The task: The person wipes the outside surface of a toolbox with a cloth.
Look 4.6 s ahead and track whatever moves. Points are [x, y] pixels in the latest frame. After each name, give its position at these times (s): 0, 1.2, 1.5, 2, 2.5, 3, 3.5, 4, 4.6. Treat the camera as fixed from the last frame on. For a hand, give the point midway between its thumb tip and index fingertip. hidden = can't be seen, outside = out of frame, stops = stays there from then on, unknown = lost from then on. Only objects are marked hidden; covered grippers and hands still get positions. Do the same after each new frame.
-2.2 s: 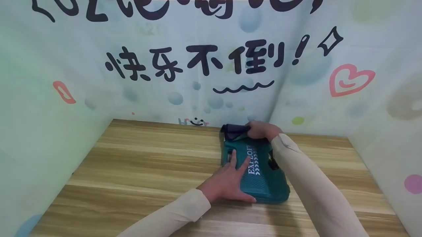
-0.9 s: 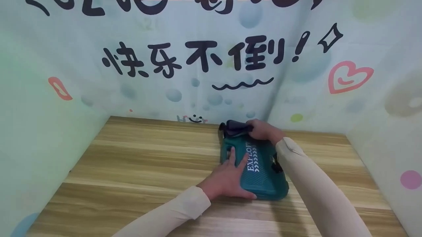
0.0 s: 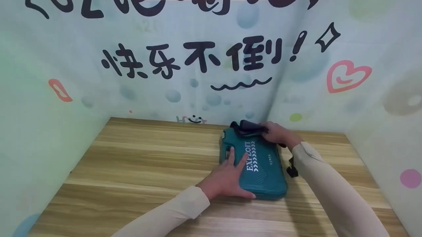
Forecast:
green cloth with dark trim: [251, 129] [256, 160] [248, 176] [235, 195] [228, 200] [231, 200] [252, 204] [276, 203] [259, 203]
left hand: [250, 168] [234, 161] [231, 159] [229, 164] [224, 169] [226, 168] [231, 166] [231, 166] [229, 169]
right hand: [258, 128] [262, 163] [252, 182] [233, 200] [223, 203] [227, 206] [249, 216] [272, 210] [255, 206]

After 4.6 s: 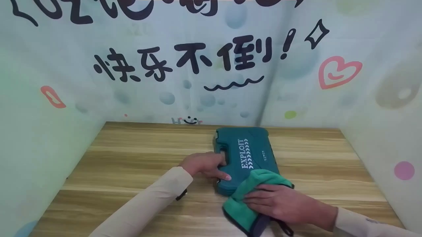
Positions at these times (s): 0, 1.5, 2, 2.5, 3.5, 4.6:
green cloth with dark trim: [255, 201] [258, 201] [266, 201] [261, 201] [226, 198] [278, 186]
right hand: [251, 205] [255, 205] [264, 203] [258, 204] [224, 201] [284, 178]

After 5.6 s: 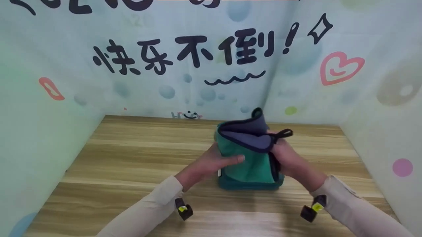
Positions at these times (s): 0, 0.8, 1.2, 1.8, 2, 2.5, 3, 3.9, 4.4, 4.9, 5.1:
green cloth with dark trim: [249, 150] [222, 140] [188, 125] [216, 121] [216, 123] [220, 137] [220, 151] [215, 157] [213, 165] [212, 150] [214, 137]
left hand: [242, 141] [213, 131] [186, 119] [216, 119] [218, 126] [220, 139] [220, 155] [220, 162] [220, 170] [217, 150] [217, 137]
right hand: [254, 136] [252, 131] [248, 144] [243, 151] unknown

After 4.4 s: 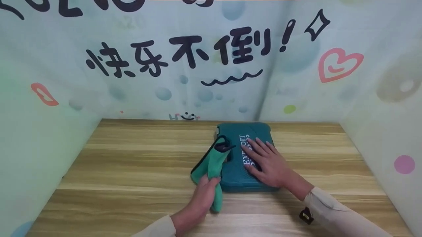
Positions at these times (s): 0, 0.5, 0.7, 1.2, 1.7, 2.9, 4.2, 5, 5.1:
green cloth with dark trim: [211, 168] [211, 152] [212, 139] [215, 125] [214, 127] [209, 164] [247, 137] [285, 139] [287, 139]
left hand: [218, 172] [216, 152] [216, 138] [214, 126] [214, 128] [215, 166] [253, 141] [219, 144] [220, 144]

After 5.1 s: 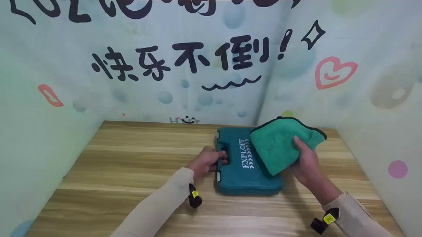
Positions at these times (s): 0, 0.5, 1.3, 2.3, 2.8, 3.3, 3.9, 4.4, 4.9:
teal plastic toolbox: [248, 159] [242, 160] [215, 158] [219, 161] [228, 167] [227, 171] [228, 171] [239, 165] [246, 162]
green cloth with dark trim: [284, 143] [298, 146] [307, 144] [299, 140] [298, 140] [293, 140] [291, 141] [277, 136] [261, 148]
left hand: [219, 147] [216, 145] [217, 124] [232, 131] [257, 157] [260, 169] [243, 193] [248, 187] [250, 178]
right hand: [292, 129] [307, 132] [314, 130] [305, 125] [306, 124] [301, 125] [295, 126] [274, 135] [259, 142]

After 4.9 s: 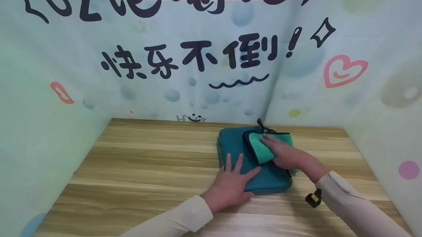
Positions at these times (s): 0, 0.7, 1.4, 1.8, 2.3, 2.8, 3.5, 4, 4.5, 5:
green cloth with dark trim: [268, 146] [264, 135] [263, 134] [249, 133] [238, 133] [238, 133] [241, 143] [250, 157] [253, 177] [255, 181]
right hand: [266, 141] [260, 132] [254, 130] [236, 131] [226, 132] [229, 130] [235, 144] [244, 161] [253, 181] [254, 185]

